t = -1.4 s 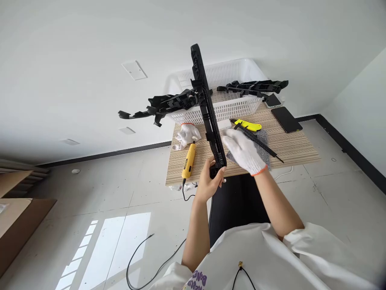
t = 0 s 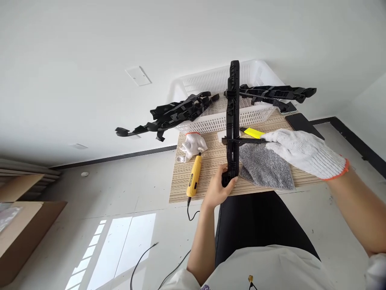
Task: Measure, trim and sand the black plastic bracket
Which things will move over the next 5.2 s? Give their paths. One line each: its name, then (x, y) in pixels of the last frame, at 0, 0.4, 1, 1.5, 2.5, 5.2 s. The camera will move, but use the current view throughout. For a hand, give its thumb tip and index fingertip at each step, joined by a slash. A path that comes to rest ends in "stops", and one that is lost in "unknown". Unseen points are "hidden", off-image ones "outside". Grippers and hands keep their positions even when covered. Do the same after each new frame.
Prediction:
long black plastic bracket: (233, 122) (241, 121) (236, 116) (235, 125) (238, 128) (229, 142)
black caliper: (249, 141) (251, 140) (249, 140) (248, 142) (270, 141) (244, 149)
left hand: (236, 177)/(232, 167) (236, 178)/(232, 168) (236, 177)/(232, 168) (236, 177)/(232, 169) (240, 175)/(234, 166) (234, 186)/(231, 179)
right hand: (268, 146)/(263, 135) (265, 142)/(276, 139) (259, 142)/(276, 144) (261, 143)/(275, 144) (288, 150)/(299, 144) (254, 142)/(256, 142)

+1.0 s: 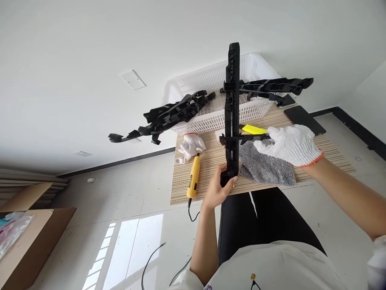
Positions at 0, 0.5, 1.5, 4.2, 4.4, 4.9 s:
long black plastic bracket: (232, 114) (231, 123) (234, 126) (228, 141) (230, 146) (232, 121)
black caliper: (247, 138) (246, 140) (267, 137) (243, 146) (244, 148) (245, 137)
left hand: (235, 176)/(231, 167) (235, 176)/(232, 168) (239, 174)/(233, 165) (235, 185)/(232, 177) (234, 186)/(232, 176) (241, 175)/(235, 172)
right hand: (258, 139)/(275, 139) (259, 140)/(274, 140) (287, 146)/(298, 139) (253, 139)/(255, 138) (254, 138)/(254, 138) (245, 142)/(259, 134)

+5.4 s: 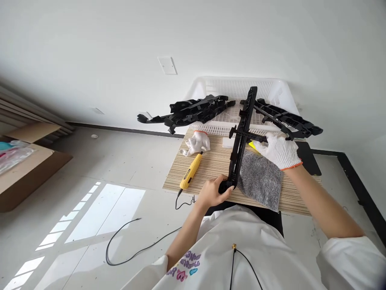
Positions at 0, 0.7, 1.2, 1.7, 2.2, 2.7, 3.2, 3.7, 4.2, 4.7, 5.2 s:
long black plastic bracket: (242, 136) (240, 133) (236, 132) (241, 133) (245, 130) (243, 126) (240, 126) (237, 125) (237, 125) (234, 125) (230, 123)
black caliper: (252, 135) (251, 138) (248, 141) (246, 145) (250, 148) (250, 146) (248, 146) (245, 152) (246, 151) (242, 161) (244, 161)
right hand: (255, 142)/(271, 140) (260, 144)/(273, 146) (255, 150)/(267, 148) (254, 151)/(268, 152) (263, 154)/(271, 154) (261, 152)/(272, 153) (256, 152)/(269, 153) (258, 156)/(267, 155) (252, 157)/(267, 156) (253, 164)/(264, 166) (247, 166)/(267, 164)

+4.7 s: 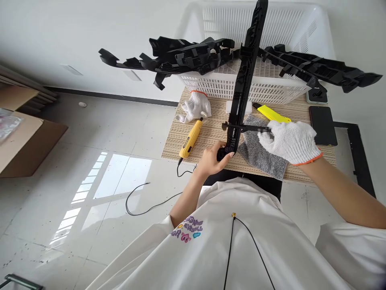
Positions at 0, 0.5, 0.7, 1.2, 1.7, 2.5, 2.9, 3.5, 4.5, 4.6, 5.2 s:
long black plastic bracket: (244, 78) (239, 75) (241, 75) (238, 77) (242, 79) (246, 80) (245, 81) (237, 76) (259, 58) (263, 59) (248, 77)
black caliper: (249, 128) (251, 128) (251, 128) (252, 128) (249, 130) (249, 131) (245, 135) (246, 137) (324, 30) (322, 31) (311, 36)
left hand: (232, 152)/(227, 149) (232, 152)/(226, 148) (231, 152)/(226, 148) (232, 152)/(226, 148) (232, 152)/(227, 147) (233, 153)/(227, 148) (232, 152)/(225, 149) (232, 151)/(223, 150) (229, 155)/(222, 150) (228, 158)/(221, 152) (226, 161)/(216, 155)
right hand: (263, 131)/(274, 134) (255, 133)/(279, 132) (261, 131)/(277, 136) (260, 132)/(278, 136) (258, 133)/(275, 138) (260, 133)/(275, 138) (259, 138)/(272, 140) (255, 140)/(272, 143) (344, 41)/(361, 62) (341, 41)/(362, 56) (344, 42)/(359, 53)

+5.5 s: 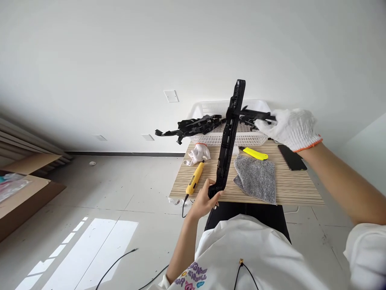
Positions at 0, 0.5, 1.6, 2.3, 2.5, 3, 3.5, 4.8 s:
long black plastic bracket: (229, 137) (232, 137) (228, 142) (233, 132) (222, 137) (230, 130) (227, 123) hidden
black caliper: (253, 115) hidden (254, 113) (255, 129) (251, 149) (250, 169) (252, 166) (252, 166)
left hand: (222, 190)/(215, 187) (221, 191)/(214, 188) (215, 191)/(209, 187) (222, 190)/(218, 183) (222, 186)/(218, 180) (225, 180)/(222, 175) (234, 172)/(230, 167) unknown

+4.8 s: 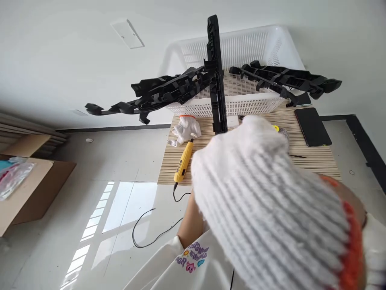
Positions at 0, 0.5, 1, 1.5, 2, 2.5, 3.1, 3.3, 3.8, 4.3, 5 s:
long black plastic bracket: hidden hidden (220, 92) (219, 89) (219, 95) (227, 95) (231, 94) (230, 92) (229, 93) (239, 93) (236, 94)
black caliper: (292, 155) (292, 155) (278, 149) (257, 140) (252, 139) (240, 143) (239, 142) (238, 142) (237, 142) (245, 127) (243, 127)

